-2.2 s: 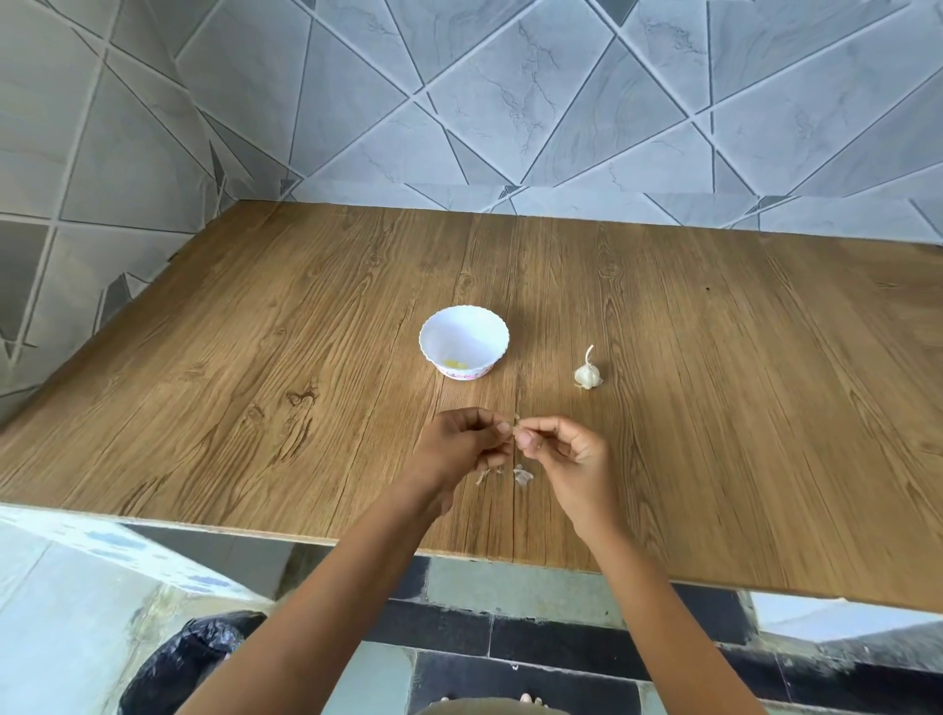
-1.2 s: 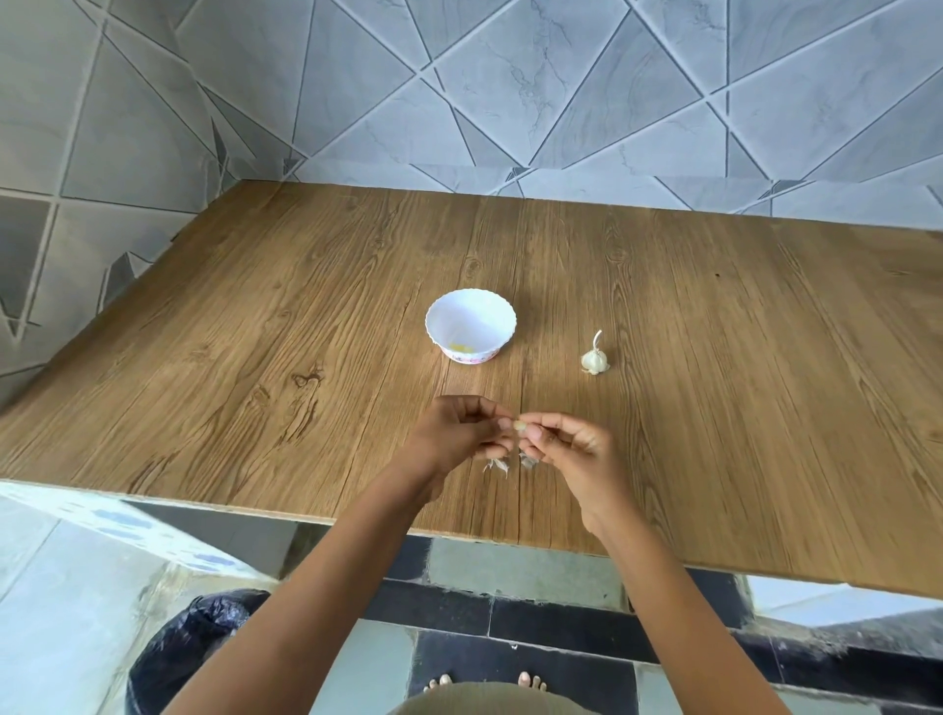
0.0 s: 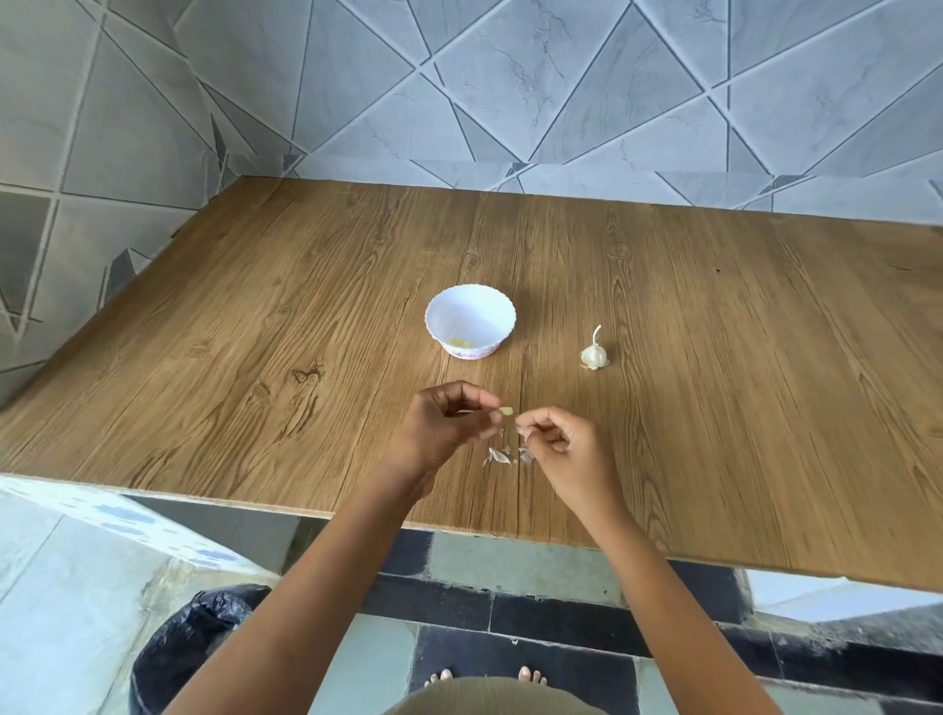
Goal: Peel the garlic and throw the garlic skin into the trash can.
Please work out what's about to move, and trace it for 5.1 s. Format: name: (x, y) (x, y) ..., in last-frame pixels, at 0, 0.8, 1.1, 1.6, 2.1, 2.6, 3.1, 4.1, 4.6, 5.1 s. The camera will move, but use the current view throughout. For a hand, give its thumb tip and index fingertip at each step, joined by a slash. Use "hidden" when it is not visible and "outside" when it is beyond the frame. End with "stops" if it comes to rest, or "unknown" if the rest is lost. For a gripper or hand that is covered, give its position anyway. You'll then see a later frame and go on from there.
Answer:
small garlic clove: (505, 411) hidden hidden hidden (408, 403) stops
bunch of papery garlic skins: (508, 457) (508, 457) (508, 457) (508, 457) (509, 461) (510, 464) (510, 468) (433, 430) stops
left hand: (502, 420)/(500, 405) (424, 402)/(439, 397) (419, 403)/(430, 402) (452, 416)/(465, 411) (429, 409)/(442, 403) (455, 408)/(468, 403) (461, 410)/(477, 404) (440, 407)/(449, 410) (436, 403)/(464, 398) (432, 399)/(459, 395)
right hand: (527, 433)/(514, 425) (517, 439)/(515, 413) (520, 456)/(520, 429) (511, 456)/(537, 415) (472, 451)/(476, 426) (501, 473)/(501, 450) (522, 485)/(509, 481) (444, 433)/(440, 437) (442, 428)/(435, 423) (511, 448)/(507, 429)

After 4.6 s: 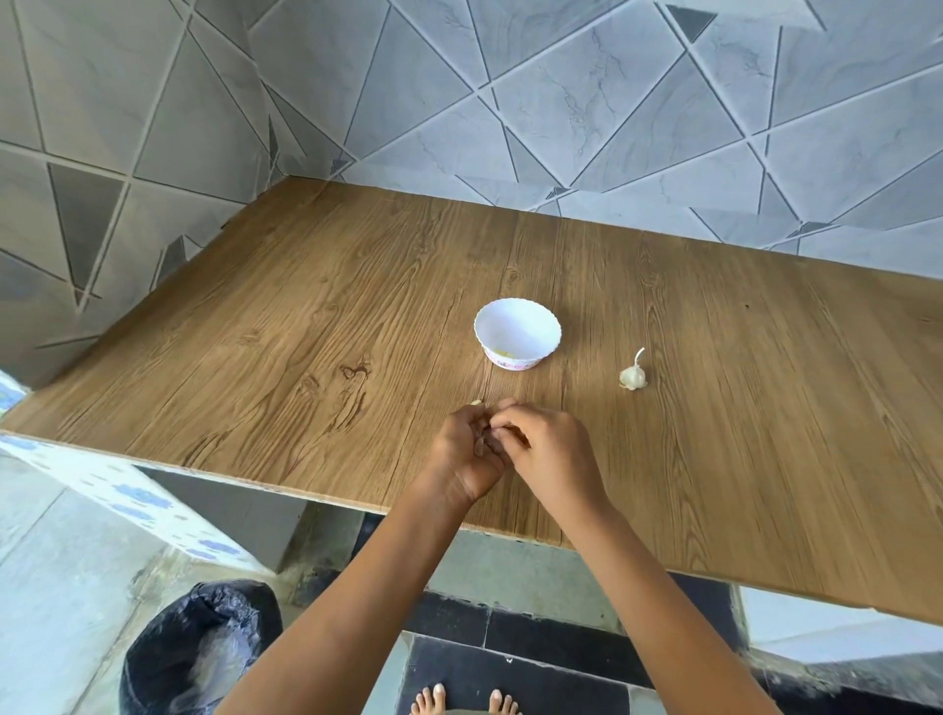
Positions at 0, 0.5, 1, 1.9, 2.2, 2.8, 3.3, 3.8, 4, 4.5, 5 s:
bunch of papery garlic skins: (488, 439) (485, 439) (488, 443) (479, 445) (496, 444) (494, 444) (495, 448) (497, 442) (495, 444) (341, 513) outside
left hand: (485, 409)/(519, 406) (482, 405)/(511, 402) (483, 407)/(514, 406) (472, 409)/(502, 407) (486, 409)/(515, 410) (492, 407)/(523, 408) (489, 410)/(521, 410) (493, 408)/(522, 410) (487, 408)/(520, 407) (319, 473)/(350, 453) outside
right hand: (495, 433)/(490, 427) (557, 458)/(554, 440) (560, 474)/(563, 457) (541, 465)/(540, 458) (513, 428)/(503, 427) (541, 449)/(537, 437) (539, 458)/(539, 464) (507, 439)/(513, 431) (508, 430)/(512, 422) (416, 467)/(401, 438) (71, 653)/(60, 633)

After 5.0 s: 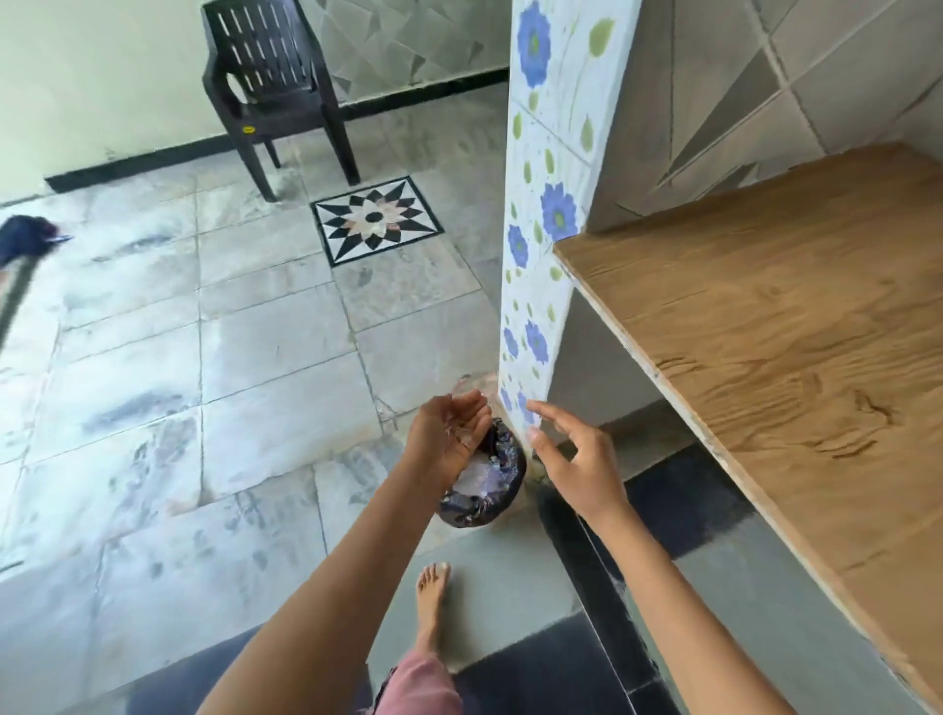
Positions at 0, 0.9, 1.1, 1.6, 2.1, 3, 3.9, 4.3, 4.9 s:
left hand: (458, 399)/(482, 397) (449, 448)/(459, 450) (438, 559)/(429, 550) unknown
right hand: (526, 430)/(523, 409) (471, 451)/(471, 445) (463, 439)/(464, 432) unknown

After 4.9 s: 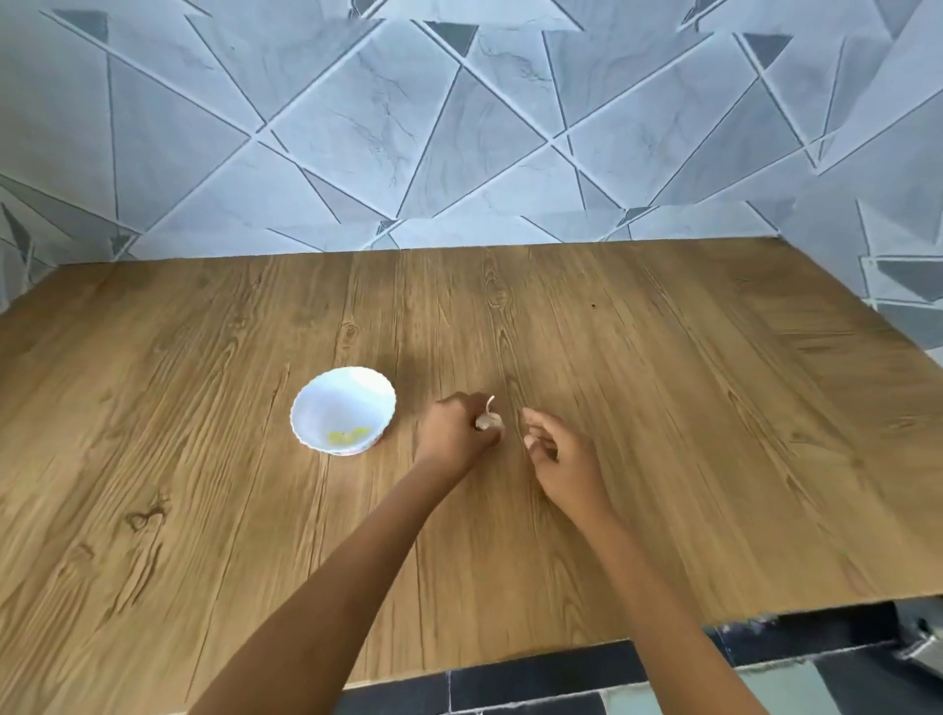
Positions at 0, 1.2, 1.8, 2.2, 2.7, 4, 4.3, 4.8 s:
garlic bulb with stem: (489, 422) (464, 403) (480, 417) stops
pale garlic clove: hidden hidden hidden (438, 531) (421, 556) (424, 552) (424, 549) (423, 543)
left hand: (500, 427)/(485, 423) (469, 404)/(472, 390) (467, 454)/(475, 448) (439, 535)/(439, 529) (428, 554)/(422, 549) (426, 550)/(421, 539) (422, 535)/(422, 521) (420, 542)/(421, 536)
right hand: (528, 441)/(520, 412) (518, 433)/(510, 420) (504, 487)/(500, 470) (446, 533)/(449, 482) (455, 562)/(474, 490) (462, 549)/(481, 507) (461, 550)/(478, 507) (424, 547)/(417, 542)

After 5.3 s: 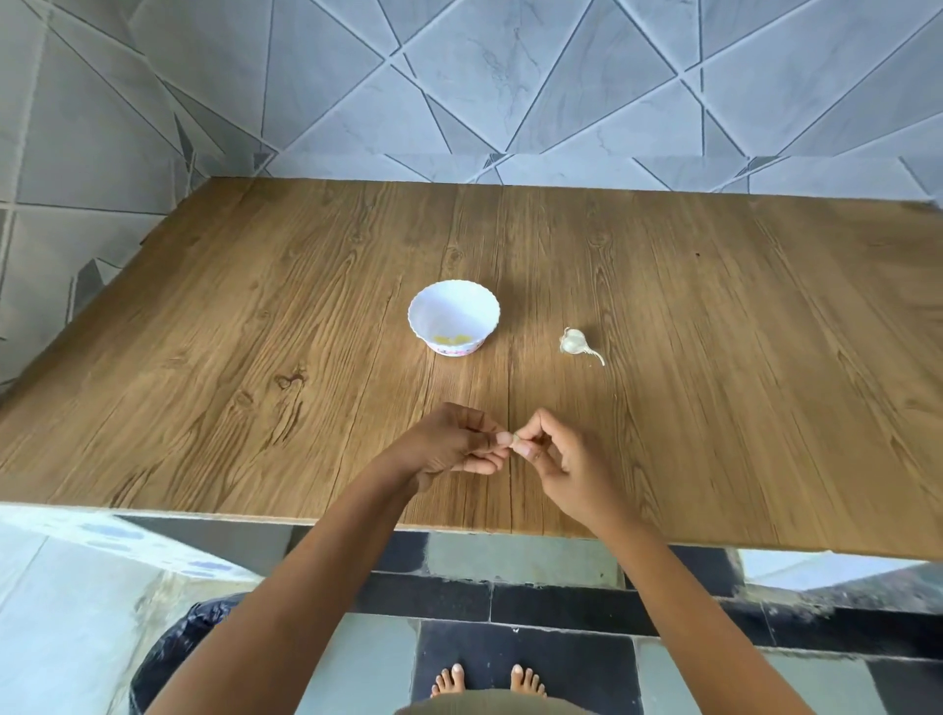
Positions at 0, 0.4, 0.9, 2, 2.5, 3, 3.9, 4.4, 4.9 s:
pale garlic clove: (513, 439) (522, 435) (522, 429) (533, 437) (524, 431) (518, 424) (513, 430) (516, 420) (522, 416)
left hand: (510, 439)/(510, 444) (510, 430)/(516, 435) (502, 427)/(497, 425) (505, 446)/(514, 438) (507, 426)/(512, 423) (509, 424)/(516, 416) (507, 429)/(509, 432) (506, 423)/(508, 419) (512, 417)/(511, 419)
right hand: (517, 445)/(521, 448) (520, 441)/(516, 445) (527, 433)/(521, 435) (531, 437)/(523, 429) (530, 434)/(521, 435) (516, 428)/(514, 426) (513, 435)/(509, 430) (520, 422)/(515, 420) (522, 415)/(523, 416)

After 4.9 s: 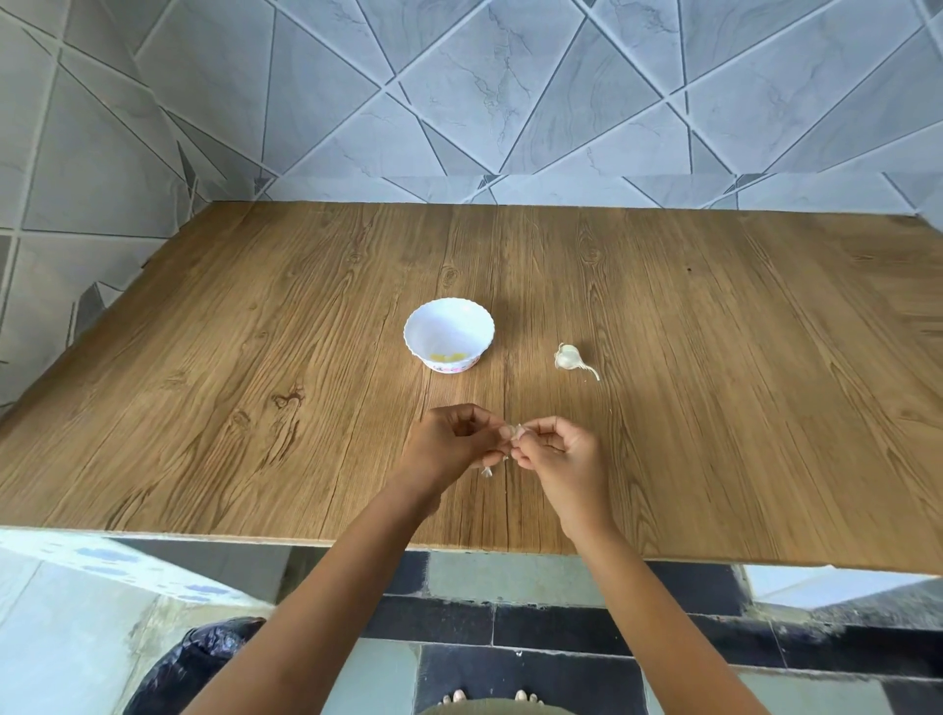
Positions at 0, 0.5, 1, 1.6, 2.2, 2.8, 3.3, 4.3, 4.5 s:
pale garlic clove: (517, 432) (504, 439) (505, 440) (496, 436) (507, 437) stops
left hand: (506, 433)/(506, 435) (492, 440)/(494, 432) (495, 440)/(491, 431) (482, 434)/(482, 427) (495, 438)/(497, 434) (499, 435)/(505, 442) (498, 428)/(504, 435) (471, 433)/(480, 439) (486, 436)/(481, 437)
right hand: (517, 431)/(517, 432) (510, 443)/(514, 442) (511, 443)/(505, 437) (503, 442)/(497, 438) (509, 440)/(510, 432) (520, 433)/(519, 439) (510, 442)/(511, 429) stops

